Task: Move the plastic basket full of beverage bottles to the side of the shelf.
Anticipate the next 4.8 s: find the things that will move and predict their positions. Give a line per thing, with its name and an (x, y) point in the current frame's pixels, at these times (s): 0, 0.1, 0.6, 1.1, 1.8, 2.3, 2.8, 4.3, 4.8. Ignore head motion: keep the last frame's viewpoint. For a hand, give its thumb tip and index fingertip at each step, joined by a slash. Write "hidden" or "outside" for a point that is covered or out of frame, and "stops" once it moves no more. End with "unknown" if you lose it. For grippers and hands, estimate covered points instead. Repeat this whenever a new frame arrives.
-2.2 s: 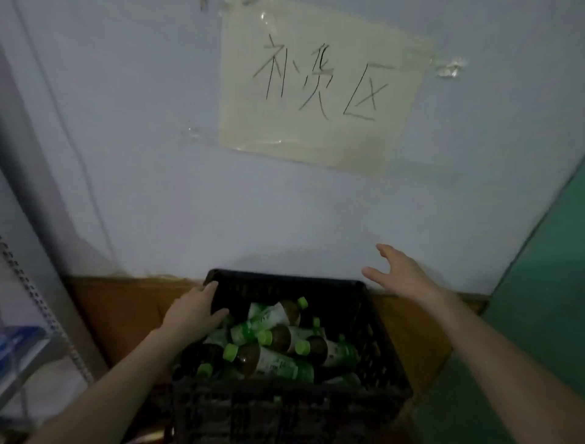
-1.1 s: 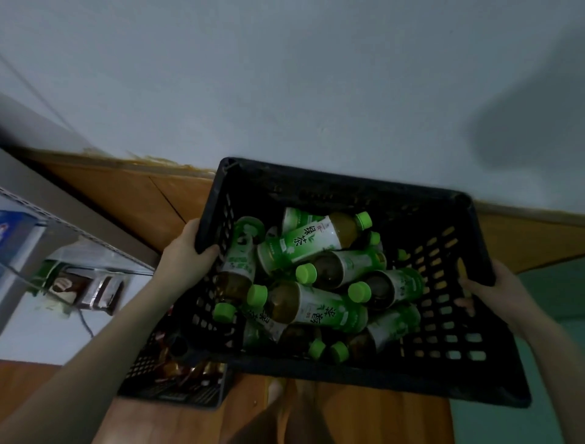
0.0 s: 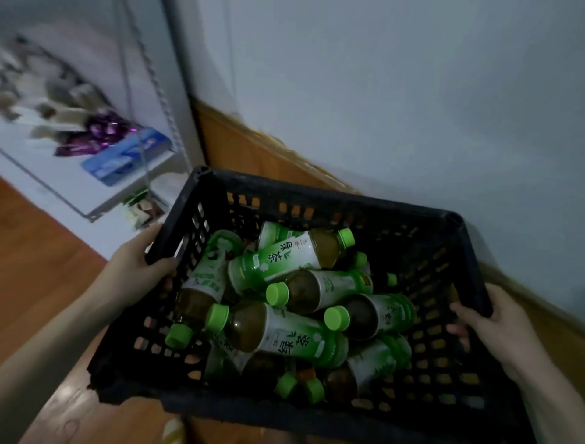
black plastic basket: (311, 307) (278, 313) outside outside outside outside outside outside outside
green tea bottle: (291, 257) (245, 269) outside outside outside outside outside outside outside
green tea bottle: (373, 315) (336, 321) outside outside outside outside outside outside outside
green tea bottle: (279, 334) (242, 349) outside outside outside outside outside outside outside
green tea bottle: (320, 289) (283, 298) outside outside outside outside outside outside outside
green tea bottle: (302, 243) (264, 247) outside outside outside outside outside outside outside
green tea bottle: (364, 369) (338, 371) outside outside outside outside outside outside outside
left hand: (175, 258)/(176, 228) (115, 286)/(115, 250) outside outside outside unknown
right hand: (455, 301)/(460, 284) (419, 292)/(424, 273) (106, 316)/(105, 299) outside outside outside outside outside outside

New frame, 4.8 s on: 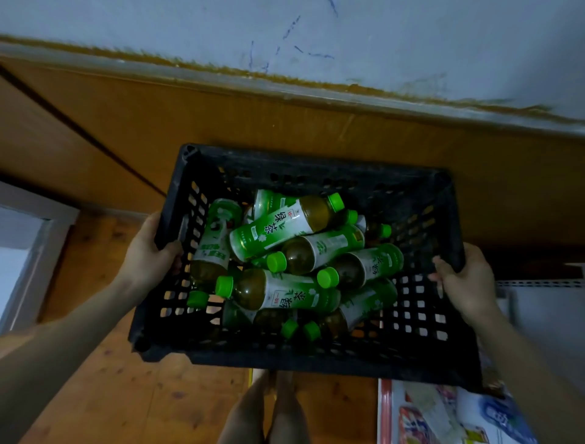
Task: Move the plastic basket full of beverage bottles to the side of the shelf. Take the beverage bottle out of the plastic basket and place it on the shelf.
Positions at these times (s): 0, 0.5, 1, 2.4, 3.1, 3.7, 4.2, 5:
black plastic basket: (311, 265) (306, 260) (305, 257) (299, 262) (299, 262) (299, 262) (299, 262) hidden
green tea bottle: (285, 224) (283, 227) (284, 226) (286, 220) (298, 200) hidden hidden hidden
green tea bottle: (363, 266) (362, 268) (362, 269) (363, 269) (430, 266) hidden hidden hidden
left hand: (179, 240)/(172, 213) (178, 245)/(169, 219) (212, 237)/(189, 192) (281, 239)/(274, 203) (310, 220)/(280, 182) unknown
right hand: (438, 255)/(443, 243) (438, 259)/(444, 245) (436, 265)/(456, 242) (355, 294)/(349, 248) (409, 281)/(425, 240) unknown

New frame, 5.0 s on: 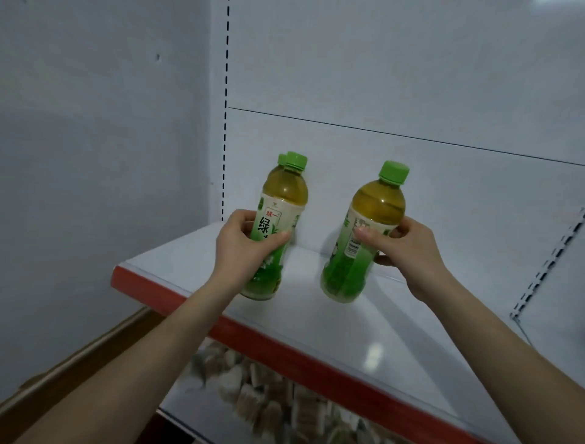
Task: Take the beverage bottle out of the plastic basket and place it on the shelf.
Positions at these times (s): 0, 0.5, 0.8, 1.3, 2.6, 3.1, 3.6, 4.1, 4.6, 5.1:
green tea bottle: (275, 227) (294, 226) (298, 227) (305, 213) (311, 208) stops
green tea bottle: (364, 233) (355, 237) (356, 239) (357, 240) (353, 220) (350, 215) (346, 212) (348, 213) (338, 224) (341, 217)
left hand: (290, 230)/(265, 214) (303, 243)/(284, 220) (294, 263)/(286, 239) (305, 244)/(293, 231) (338, 240)/(344, 246) (341, 252)/(322, 229) (343, 250)/(323, 219) (343, 251)/(324, 223) (309, 288)/(295, 266) (308, 289)/(295, 265)
right hand: (357, 228)/(366, 213) (347, 237)/(359, 222) (350, 253)/(365, 235) (353, 256)/(362, 236) (360, 230)/(352, 215) (346, 220)/(350, 206) (335, 215)/(346, 201) (333, 218)/(343, 203) (330, 232)/(346, 215) (335, 228)/(348, 213)

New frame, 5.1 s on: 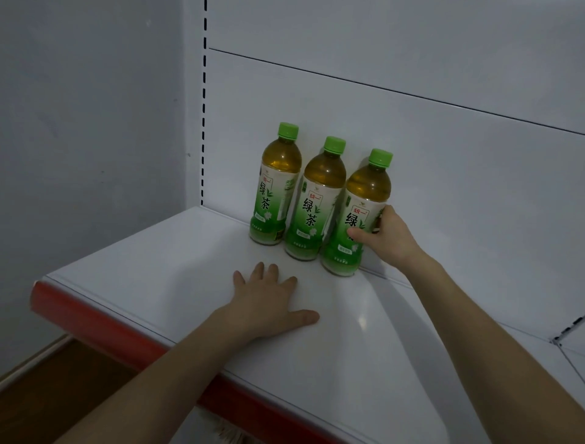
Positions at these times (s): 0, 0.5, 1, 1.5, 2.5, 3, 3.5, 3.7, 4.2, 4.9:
green tea bottle: (357, 214) (358, 218) (396, 227) stops
left hand: (315, 314)/(295, 274) (313, 316)/(293, 277) (298, 320)/(261, 290) unknown
right hand: (349, 229)/(366, 208) (347, 234)/(363, 219) (312, 262)/(312, 231) unknown

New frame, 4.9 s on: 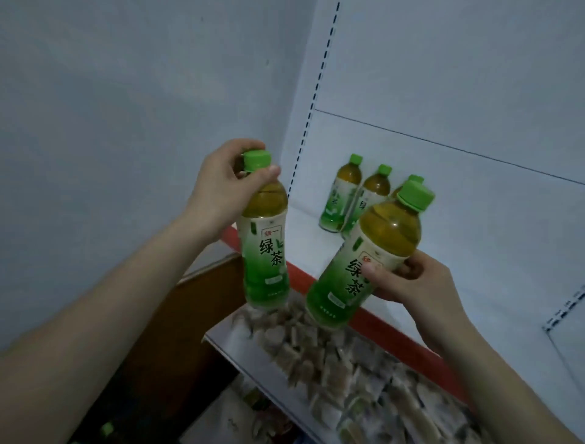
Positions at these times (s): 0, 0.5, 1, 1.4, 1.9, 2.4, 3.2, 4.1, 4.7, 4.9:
green tea bottle: (263, 231) (380, 217) (391, 229) (388, 231) (390, 232) (388, 232) (439, 253) (467, 243) (469, 241) (480, 242)
green tea bottle: (367, 256) (454, 246) (459, 257) (448, 251) (438, 233) (431, 229) stops
left hand: (278, 162)/(271, 140) (399, 168)/(390, 150) (408, 214)/(391, 198) (393, 263)/(381, 236) (393, 264)/(382, 237) (391, 264)/(380, 235) (429, 294)/(430, 257) (423, 305)/(409, 278) (426, 302)/(409, 277) (419, 294)/(408, 266)
right hand: (362, 269)/(369, 249) (454, 246)/(462, 234) (456, 258)/(467, 245) (449, 247)/(463, 235) (440, 231)/(452, 224) (434, 227)/(446, 223) (431, 262)/(443, 247) (461, 248)/(473, 242) (456, 268)/(465, 275) (456, 255)/(457, 252)

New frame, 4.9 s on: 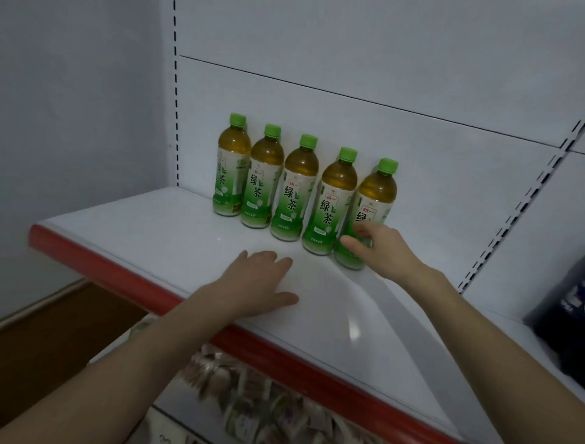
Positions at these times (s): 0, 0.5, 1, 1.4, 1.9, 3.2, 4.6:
green tea bottle: hidden hidden outside outside outside outside (47, 226)
left hand: (299, 293)/(292, 255) outside outside outside outside outside outside
right hand: (340, 235)/(347, 230) (17, 237)/(52, 209) outside outside outside outside (48, 228)/(64, 235)

